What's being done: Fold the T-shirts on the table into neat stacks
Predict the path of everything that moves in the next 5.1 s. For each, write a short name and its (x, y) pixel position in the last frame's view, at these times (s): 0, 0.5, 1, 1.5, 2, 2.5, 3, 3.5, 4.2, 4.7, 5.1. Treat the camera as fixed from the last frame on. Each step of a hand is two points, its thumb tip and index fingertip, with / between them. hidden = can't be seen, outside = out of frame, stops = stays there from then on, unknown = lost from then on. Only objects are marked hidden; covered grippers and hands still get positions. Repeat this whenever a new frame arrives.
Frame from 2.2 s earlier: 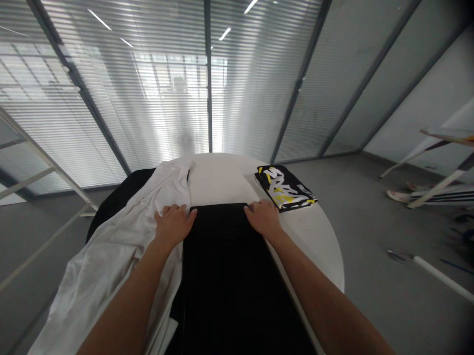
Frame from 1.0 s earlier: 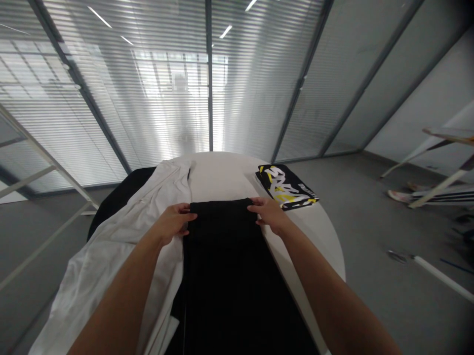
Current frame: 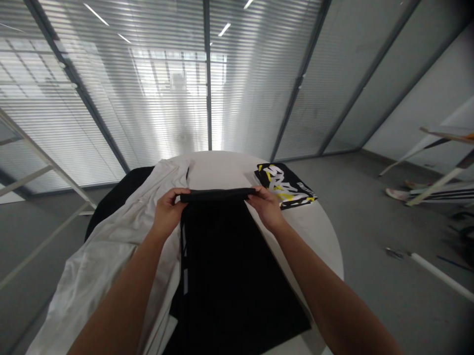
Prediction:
black T-shirt: (233, 268) (233, 268) (233, 271) (233, 271) (233, 272) (233, 274) (233, 275) (233, 275) (233, 274) (233, 281) (234, 281)
left hand: (188, 200)/(189, 192) (191, 200)/(192, 193) (189, 208)/(193, 203) (188, 210)/(194, 212) (191, 204)/(186, 202) (188, 201)/(182, 192) (210, 217)/(207, 203) (194, 208)/(189, 201) (195, 204)/(193, 193) (198, 210)/(196, 203) (192, 212)/(192, 203)
right hand: (249, 195)/(250, 193) (249, 191)/(248, 188) (248, 195)/(246, 193) (252, 205)/(249, 200) (246, 207)/(239, 199) (254, 203)/(245, 201) (230, 215)/(229, 201) (241, 203)/(242, 194) (246, 203)/(243, 193) (244, 206)/(242, 197) (248, 209)/(247, 206)

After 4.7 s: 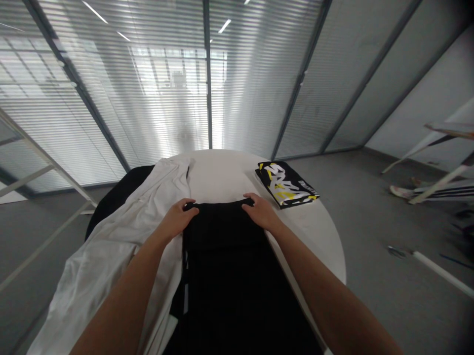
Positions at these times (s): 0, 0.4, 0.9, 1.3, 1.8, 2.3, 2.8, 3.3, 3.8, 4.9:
black T-shirt: (234, 280) (235, 280) (234, 280) (236, 279) (233, 256) (224, 226) (224, 230) (225, 232) (224, 232) (225, 227)
left hand: (198, 209)/(197, 202) (192, 211)/(192, 202) (200, 215)/(191, 200) (198, 215)/(193, 202) (195, 202)/(192, 188) (188, 213)/(193, 210) (188, 235)/(193, 239) (214, 217)/(214, 208) (220, 227)/(217, 208) (210, 220)/(204, 203)
right hand: (245, 205)/(243, 196) (250, 208)/(248, 205) (247, 206)/(250, 212) (246, 205)/(247, 208) (250, 193)/(250, 193) (259, 199)/(255, 196) (260, 217)/(259, 222) (236, 207)/(233, 202) (231, 212)/(233, 200) (244, 212)/(243, 205)

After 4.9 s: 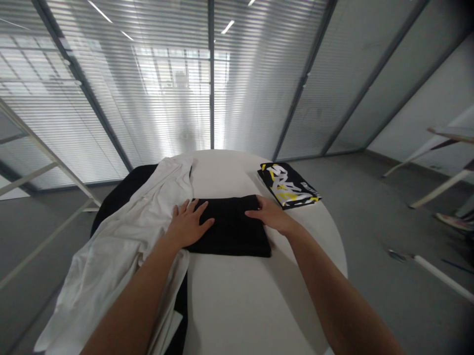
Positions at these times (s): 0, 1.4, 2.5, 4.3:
black T-shirt: (228, 226) hidden (287, 180) (287, 180)
left hand: (213, 219)/(207, 202) (185, 207)/(183, 199) (185, 207)/(184, 200) unknown

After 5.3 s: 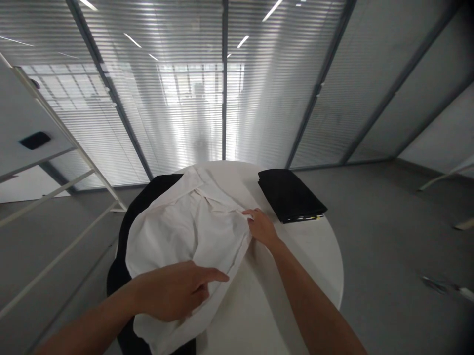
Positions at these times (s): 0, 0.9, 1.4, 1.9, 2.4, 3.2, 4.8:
white T-shirt: (189, 247) (198, 245) (197, 242) (204, 243) (208, 248) (214, 250) (211, 231)
left hand: (206, 291)/(226, 278) (185, 306)/(206, 288) (216, 287)/(227, 287) (219, 264)/(230, 256) (195, 262)/(201, 264) (191, 211)/(196, 206) (144, 189)/(134, 188)
right hand: (251, 219)/(242, 213) (258, 211)/(253, 207) (250, 236)/(243, 211) (267, 221)/(257, 211) (225, 243)/(220, 228) (241, 210)/(231, 207) (277, 177)/(293, 171)

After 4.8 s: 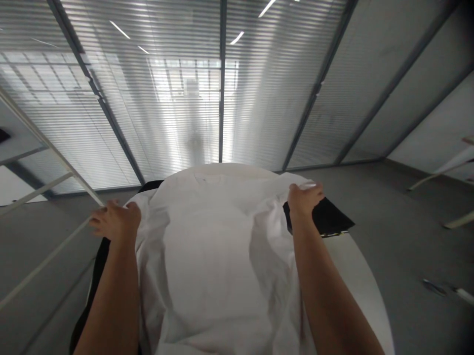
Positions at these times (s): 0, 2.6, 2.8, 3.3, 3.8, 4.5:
right hand: (293, 186)/(311, 179) (224, 216)/(223, 204) stops

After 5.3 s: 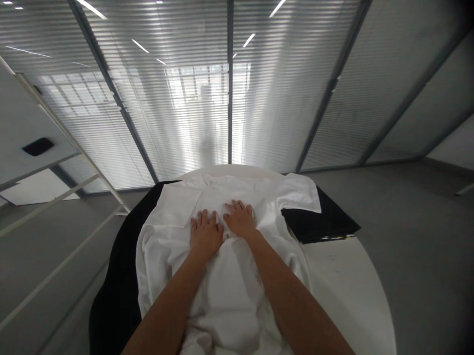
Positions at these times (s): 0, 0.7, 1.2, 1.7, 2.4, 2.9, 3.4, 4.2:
right hand: (228, 214)/(227, 204) (297, 190)/(305, 184) (301, 194)/(305, 191) (300, 190)/(298, 186) (298, 170)/(293, 159) unknown

